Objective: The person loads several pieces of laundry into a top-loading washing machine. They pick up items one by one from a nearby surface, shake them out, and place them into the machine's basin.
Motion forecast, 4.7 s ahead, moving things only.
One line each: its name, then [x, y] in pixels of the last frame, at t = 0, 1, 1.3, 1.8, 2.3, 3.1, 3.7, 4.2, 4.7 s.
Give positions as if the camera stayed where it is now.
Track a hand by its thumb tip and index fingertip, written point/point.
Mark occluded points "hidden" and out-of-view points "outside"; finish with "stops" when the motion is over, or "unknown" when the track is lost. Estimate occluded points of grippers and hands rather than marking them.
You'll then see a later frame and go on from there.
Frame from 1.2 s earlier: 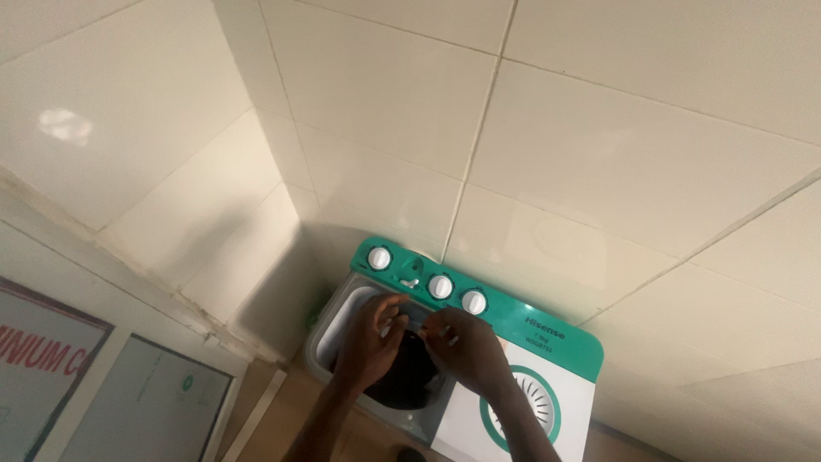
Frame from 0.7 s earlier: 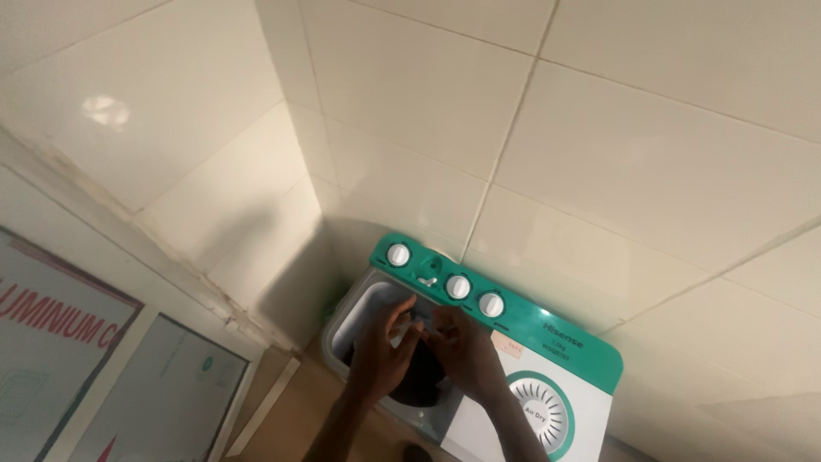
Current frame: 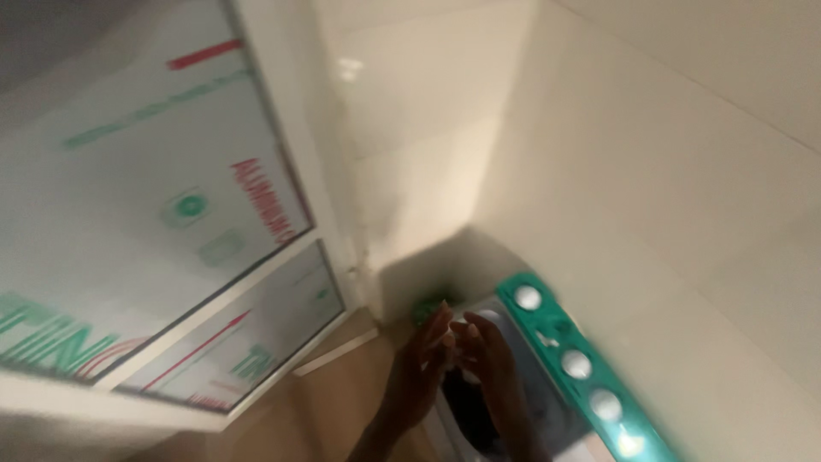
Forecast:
black garment: hidden outside outside outside outside [208, 362] [360, 305] [464, 296] [553, 291]
left hand: [447, 344]/[441, 306] outside outside outside outside [176, 377]/[191, 346] [333, 340]/[324, 334] [449, 264]/[424, 204] [538, 250]/[550, 232]
right hand: [477, 330]/[465, 319] outside outside outside outside [261, 302]/[239, 296] [377, 295]/[372, 233] [458, 287]/[466, 220] [589, 282]/[625, 227]

